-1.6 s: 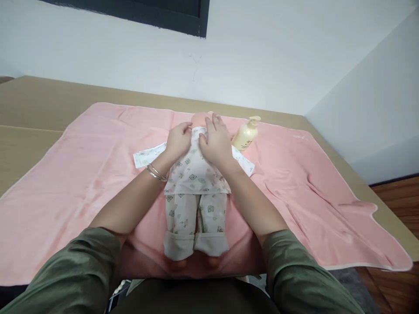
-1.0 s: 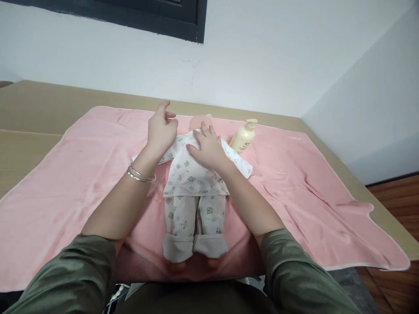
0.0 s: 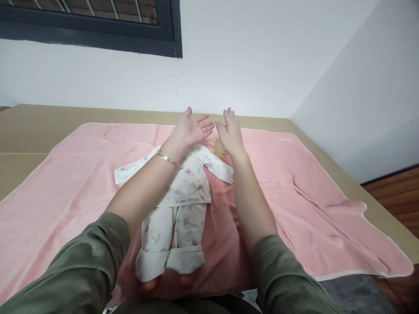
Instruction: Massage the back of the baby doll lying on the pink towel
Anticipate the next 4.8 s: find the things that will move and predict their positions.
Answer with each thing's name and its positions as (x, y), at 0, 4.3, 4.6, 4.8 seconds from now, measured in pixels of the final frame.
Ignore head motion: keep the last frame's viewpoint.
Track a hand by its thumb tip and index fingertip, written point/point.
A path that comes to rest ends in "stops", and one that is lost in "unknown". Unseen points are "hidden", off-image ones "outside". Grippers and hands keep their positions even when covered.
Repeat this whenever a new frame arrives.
left hand: (195, 107)/(211, 116) (216, 200)/(216, 168) (165, 149)/(179, 130) (157, 138)/(164, 134)
right hand: (219, 120)/(222, 108) (177, 147)/(170, 126) unknown

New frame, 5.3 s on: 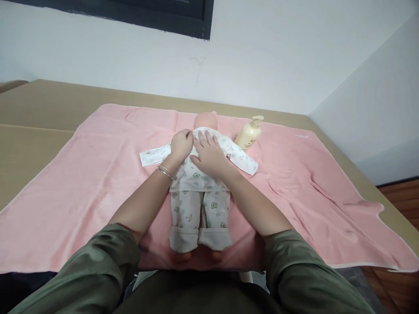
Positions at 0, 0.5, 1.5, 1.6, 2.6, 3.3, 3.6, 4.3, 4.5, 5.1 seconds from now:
left hand: (189, 132)/(194, 134) (189, 133)/(194, 134) (201, 136)/(201, 136) (199, 133)/(198, 134) unknown
right hand: (193, 152)/(198, 135) (196, 148)/(194, 134) (206, 142)/(213, 133) (204, 147)/(212, 134) (206, 134)/(210, 132) (204, 139)/(211, 133) (204, 140)/(210, 132) (203, 140)/(211, 134) (204, 136)/(211, 135) (205, 138)/(211, 127)

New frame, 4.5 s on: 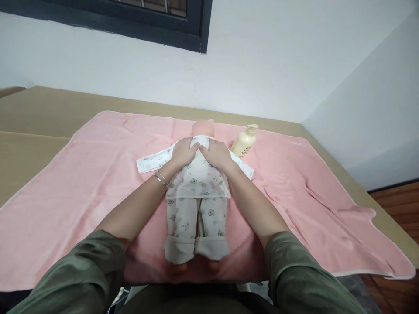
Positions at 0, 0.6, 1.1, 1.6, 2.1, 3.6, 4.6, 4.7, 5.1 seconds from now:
left hand: (196, 141)/(193, 138) (198, 148)/(190, 140) (195, 146)/(192, 140) (195, 143)/(192, 143) (192, 138)/(192, 145) (201, 149)/(198, 140) (195, 138)/(195, 144) (195, 142)/(194, 143) (198, 147)/(200, 142)
right hand: (200, 143)/(208, 142) (202, 145)/(207, 134) (204, 143)/(208, 141) (201, 152)/(206, 143) (196, 157)/(203, 145) (205, 141)/(208, 139) (195, 155)/(197, 143) (199, 150)/(202, 141) (203, 144)/(207, 141)

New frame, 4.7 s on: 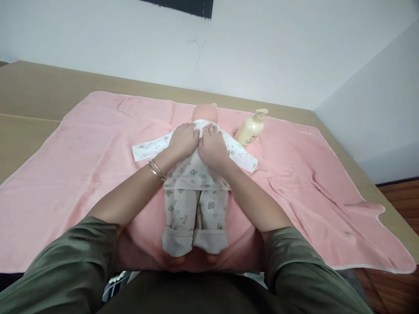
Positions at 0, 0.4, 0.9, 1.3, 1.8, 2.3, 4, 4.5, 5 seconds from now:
left hand: (197, 128)/(196, 130) (199, 135)/(202, 129) (189, 118)/(194, 127) (186, 103)/(195, 118) (196, 87)/(212, 95) (233, 87)/(253, 97) (134, 71)/(220, 85) (111, 65)/(213, 73) (186, 117)/(224, 108)
right hand: (201, 138)/(204, 128) (206, 131)/(210, 128) (193, 137)/(194, 123) (195, 138)/(196, 123) (250, 101)/(249, 82) (243, 105)/(249, 98) (151, 219)/(140, 148) (146, 247)/(132, 169) (164, 207)/(158, 130)

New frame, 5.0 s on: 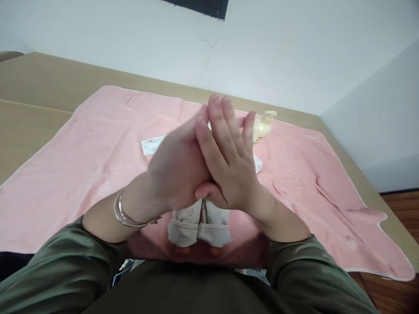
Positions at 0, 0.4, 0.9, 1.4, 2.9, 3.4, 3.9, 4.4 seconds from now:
left hand: (203, 114)/(239, 107) (188, 83)/(204, 91) (203, 123)/(209, 126) (201, 126)/(205, 123) (207, 130)/(203, 127) (201, 124)/(203, 124) (202, 123)/(206, 124) (206, 132)/(207, 128)
right hand: (185, 195)/(179, 124) (203, 138)/(189, 123) (208, 131)/(211, 120) (211, 130)/(214, 119) (214, 131)/(216, 129) (210, 137)/(212, 127) (204, 144)/(211, 130) (208, 147)/(213, 131)

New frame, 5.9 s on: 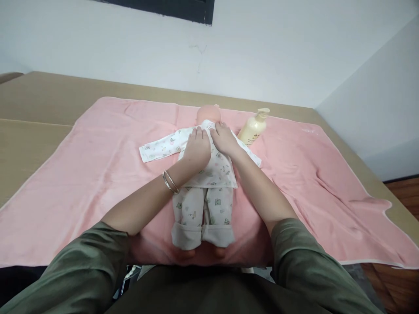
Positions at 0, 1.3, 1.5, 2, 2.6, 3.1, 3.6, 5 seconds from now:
left hand: (203, 145)/(203, 129) (204, 140)/(204, 129) (202, 134)/(202, 130) (210, 143)/(205, 130) (200, 129)/(202, 128) (203, 136)/(203, 132) (201, 133)/(197, 128) (206, 142)/(205, 132)
right hand: (212, 126)/(214, 123) (212, 128)/(216, 124) (207, 139)/(213, 130) (214, 127)/(210, 128) (208, 136)/(211, 128) (207, 133)/(211, 126) (207, 137)/(211, 132) (209, 127)/(214, 121)

